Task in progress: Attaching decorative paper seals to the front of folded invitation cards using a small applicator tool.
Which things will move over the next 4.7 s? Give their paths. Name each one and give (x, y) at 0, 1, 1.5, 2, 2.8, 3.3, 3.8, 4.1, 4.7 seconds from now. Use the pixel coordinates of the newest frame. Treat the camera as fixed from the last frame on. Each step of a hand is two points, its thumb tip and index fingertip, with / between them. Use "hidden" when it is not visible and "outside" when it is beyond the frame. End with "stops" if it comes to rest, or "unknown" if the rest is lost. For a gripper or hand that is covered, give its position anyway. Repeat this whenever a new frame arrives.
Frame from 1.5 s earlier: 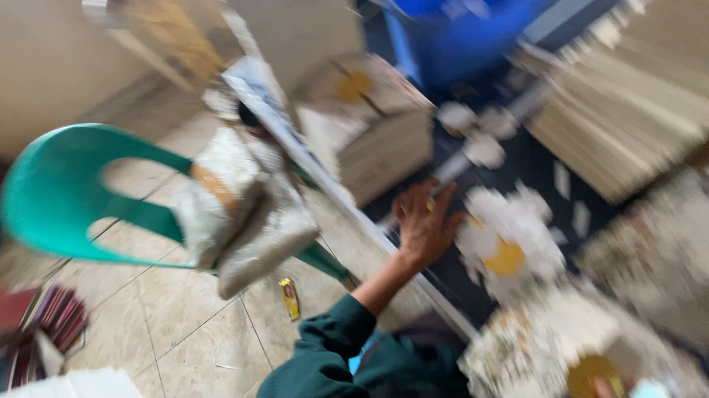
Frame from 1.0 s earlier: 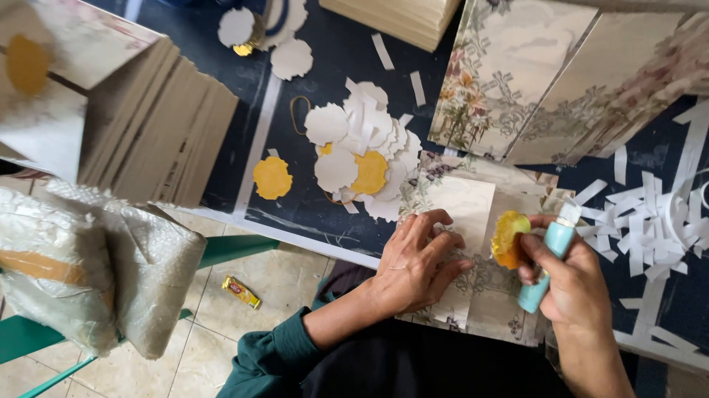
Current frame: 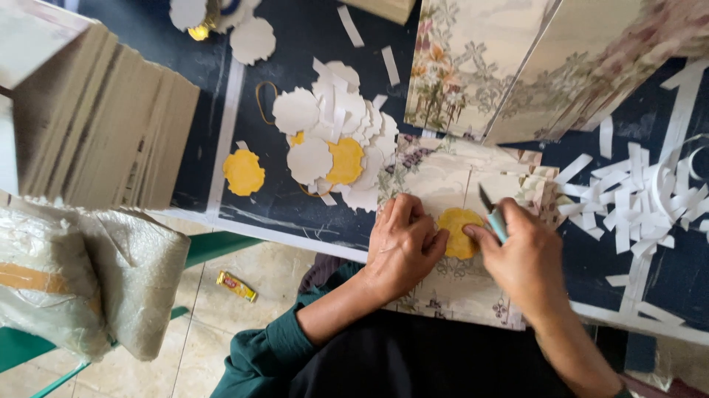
mint-green utility knife: (495, 219) (628, 121) (630, 135) (620, 157) (565, 264) (515, 261) (515, 247) (515, 240) (515, 226)
gold paper seal: (244, 171) (223, 179) (214, 187) (214, 187) (230, 170) (318, 173) (500, 242) (488, 234) (461, 220)
floral folded invitation card: (521, 69) (555, 65) (544, 71) (528, 130) (467, 218) (447, 236) (448, 242) stops
left hand: (442, 233)/(419, 245) (251, 179)/(201, 158) (447, 115)/(426, 75) (452, 155)/(462, 127) (250, 188)/(221, 152) (304, 188)/(321, 187) (483, 256)/(489, 243) (470, 245)/(477, 200) (437, 212)/(430, 216)
right hand: (468, 228)/(493, 220) (588, 110)/(598, 121) (593, 125)/(597, 135) (600, 161)/(607, 140) (524, 259)/(539, 246) (512, 265)/(512, 224) (502, 264)/(510, 223) (624, 236)/(678, 182) (481, 216)/(484, 207)

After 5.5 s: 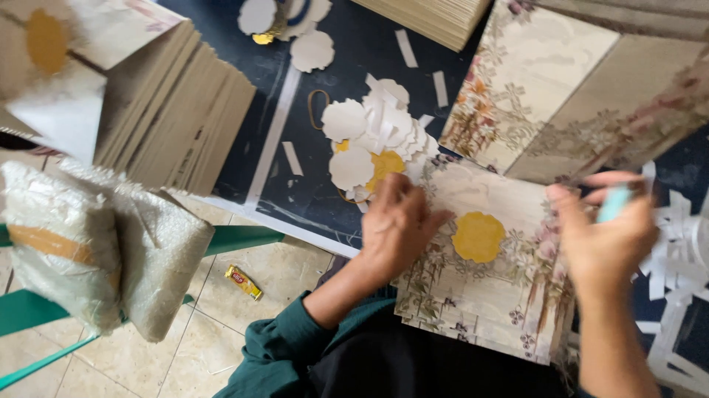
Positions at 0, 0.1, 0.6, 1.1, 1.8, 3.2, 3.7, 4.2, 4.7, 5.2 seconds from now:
mint-green utility knife: (615, 202) (669, 172) (658, 273) (535, 285) (627, 303) (554, 234) (648, 146) (702, 285) (515, 267) (648, 249)
gold paper seal: (351, 167) (348, 167) (333, 166) (458, 218) (504, 265) (488, 255) (485, 260) (485, 260) hidden hidden
gold paper seal: (345, 119) (345, 119) (345, 119) (345, 119) (345, 119) (345, 119) (345, 119) (344, 126) (481, 220) (517, 246)
floral folded invitation card: (565, 99) (565, 99) (603, 129) (480, 270) (480, 270) (496, 261) (491, 292) (491, 292) hidden hidden
floral folded invitation card: hidden hidden (572, 87) (572, 87) (572, 87) (572, 87) (573, 85) (609, 166) (498, 276) (498, 276)
left hand: (444, 209)/(415, 210) (395, 186)/(374, 179) (339, 175)/(322, 168) (451, 240)/(451, 225) (497, 281)/(496, 276) (475, 249)/(445, 251) (348, 152)/(337, 147) (339, 133)/(349, 90) (470, 238)/(472, 226) (505, 264)/(510, 238)
right hand: (548, 188)/(597, 187) (581, 155)/(645, 157) (679, 241)/(678, 242) (530, 301)/(541, 260) (553, 296)/(626, 249) (524, 233)/(544, 224) (595, 129)/(635, 157) (661, 239)/(663, 260) (515, 284)/(535, 247) (628, 265)/(686, 224)

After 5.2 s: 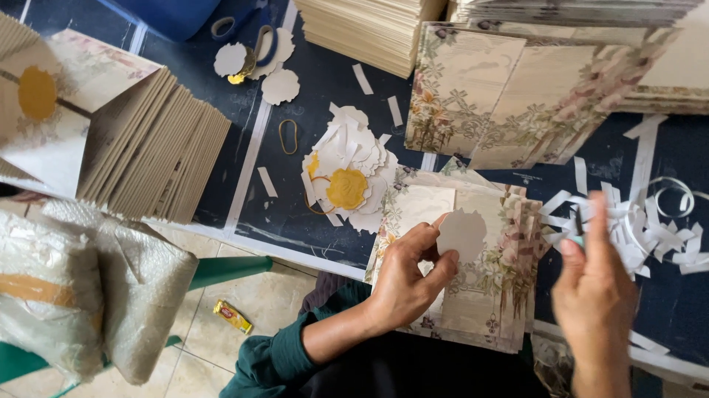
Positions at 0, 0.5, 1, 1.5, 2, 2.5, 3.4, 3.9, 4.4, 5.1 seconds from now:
mint-green utility knife: (577, 230) (528, 253) (484, 245) (527, 219) (624, 213) (549, 288) (628, 212) (571, 299) (569, 262) (536, 174)
gold paper seal: (461, 235) (469, 248) (448, 249) (446, 250) (446, 250) hidden hidden hidden hidden hidden
gold paper seal: (347, 188) (347, 188) (347, 188) (347, 188) (348, 181) (350, 174) (482, 241) (481, 202) (492, 160) (492, 160)
floral folded invitation card: (449, 265) (450, 248) (448, 252) (447, 255) (447, 255) hidden hidden hidden hidden hidden
floral folded invitation card: (498, 97) (498, 97) (498, 97) (498, 97) (530, 101) (469, 257) (447, 256) stops
orange rubber band: (318, 196) (318, 196) (318, 196) (318, 196) (318, 196) (318, 196) (318, 196) (318, 196) (284, 185) (250, 124)
left hand: (453, 253)/(458, 230) (450, 249)/(440, 233) (434, 245)/(419, 254) (432, 221)/(414, 200) (381, 142)/(372, 108) (347, 189)/(341, 181) (471, 260)/(463, 264) (400, 230)/(387, 210) (282, 181)/(285, 182) (347, 247)/(335, 231)
right hand: (564, 246)/(601, 204) (483, 254)/(496, 238) (462, 251)/(478, 244) (498, 208)/(516, 206) (597, 205)/(597, 181) (510, 287)/(531, 287) (596, 245)/(642, 217) (536, 260)/(544, 258) (543, 232)/(553, 230) (506, 177)/(537, 189)

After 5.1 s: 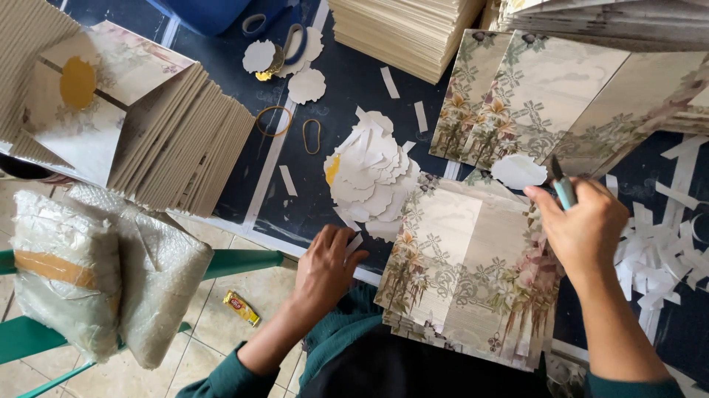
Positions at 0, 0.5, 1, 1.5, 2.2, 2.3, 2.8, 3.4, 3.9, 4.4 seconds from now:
mint-green utility knife: (563, 188) outside (610, 280) (623, 281) (538, 267) (533, 267) (541, 267) (549, 267) (546, 267) (525, 263)
gold paper seal: (518, 171) (504, 188) (489, 204) (553, 265) (486, 269) (483, 268) (490, 270) (499, 266) (499, 269) (472, 266)
left hand: (363, 249)/(352, 233) (558, 278)/(560, 247) (469, 229)/(468, 215) (456, 218)/(449, 176) (437, 226)/(445, 198) (443, 239)/(441, 226) (463, 243)/(450, 204) (464, 223)/(469, 204) (451, 213)/(462, 210) (456, 259)/(441, 262)
right hand: (530, 189)/(562, 204) (707, 291)/(708, 285) (557, 259)/(560, 259) (558, 251)/(568, 252) (501, 264)/(509, 254) (497, 263)/(507, 254) (507, 265)/(516, 257) (518, 264)/(526, 257) (517, 266)/(523, 256) (487, 263)/(496, 258)

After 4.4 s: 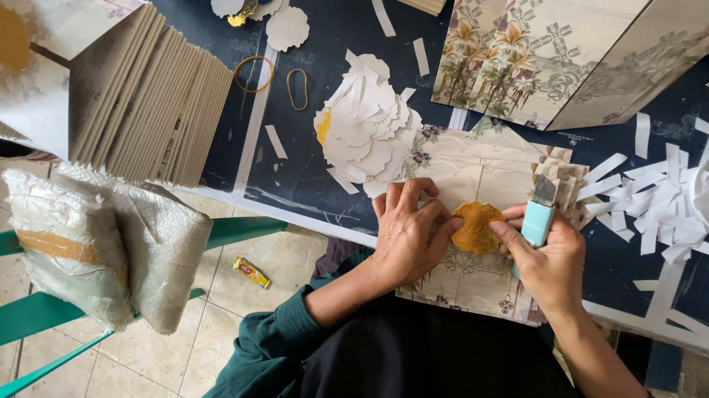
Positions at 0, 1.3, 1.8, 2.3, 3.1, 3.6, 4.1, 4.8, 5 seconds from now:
mint-green utility knife: (536, 221) (672, 263) (650, 259) (580, 241) (546, 190) (586, 246) (530, 222) (584, 237) (585, 241)
gold paper seal: hidden hidden hidden (349, 109) (513, 205) (539, 187) (482, 225) (623, 240) (625, 247)
floral folded invitation card: (474, 232) (470, 248) hidden hidden hidden hidden hidden hidden hidden
floral folded invitation card: (587, 57) (598, 125) (486, 221) (486, 221) (486, 221) (486, 221) (477, 233) (470, 224) (465, 229)
left hand: (460, 221)/(444, 224) (384, 97)/(373, 41) (335, 114)/(332, 95) (352, 106)/(339, 90) (496, 209)/(490, 242) (504, 216)/(504, 161) (455, 215)/(444, 221) (469, 166)/(468, 158) (455, 163)/(450, 156)
right hand: (494, 223)/(504, 218) (680, 238)/(684, 201) (591, 235)/(611, 227) (549, 245)/(573, 188) (544, 213)/(563, 167) (557, 206)/(569, 215) (497, 227)/(506, 213) (603, 216)/(588, 218) (619, 226)/(592, 225)

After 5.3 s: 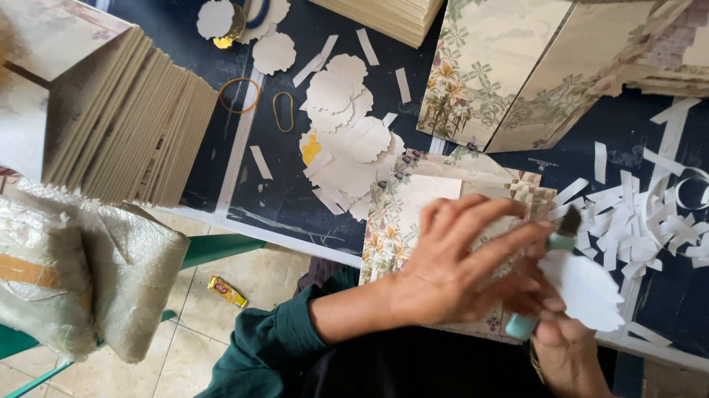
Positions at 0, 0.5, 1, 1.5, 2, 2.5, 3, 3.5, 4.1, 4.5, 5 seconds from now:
mint-green utility knife: (543, 276) (515, 264) (641, 289) (586, 260) (558, 287) (584, 302) (522, 244) (505, 241) (611, 123) (625, 245) (564, 281)
gold paper seal: (584, 290) (516, 233) (495, 228) (532, 254) (548, 255) (516, 267) (469, 235) (455, 245) (461, 249) (461, 249) hidden
floral folded invitation card: (449, 238) (449, 238) (449, 238) (449, 238) (449, 238) (449, 238) (454, 251) (454, 249) (458, 258) (458, 258) hidden
floral folded invitation card: (523, 75) (523, 75) (523, 75) (523, 75) (523, 75) (523, 75) (523, 75) (523, 75) (530, 74) (561, 111) (467, 254)
left hand: (538, 283)/(540, 224) (499, 250)/(504, 234) (478, 245)/(495, 196) (447, 234)/(453, 219) (428, 236)/(439, 222) (491, 269)/(480, 265) (430, 230)/(425, 235) (441, 244)/(425, 251) (446, 246)/(423, 246) (343, 100)/(313, 79) (340, 108)/(327, 92)
right hand: (559, 308)/(538, 287) (514, 283)/(526, 231) (565, 270)/(663, 240) (544, 239)/(548, 236) (557, 289)/(553, 252) (563, 313)/(532, 254) (481, 236)/(492, 228) (465, 248)/(479, 232) (543, 118)/(596, 120) (618, 199)/(617, 209) (547, 282)/(564, 243)

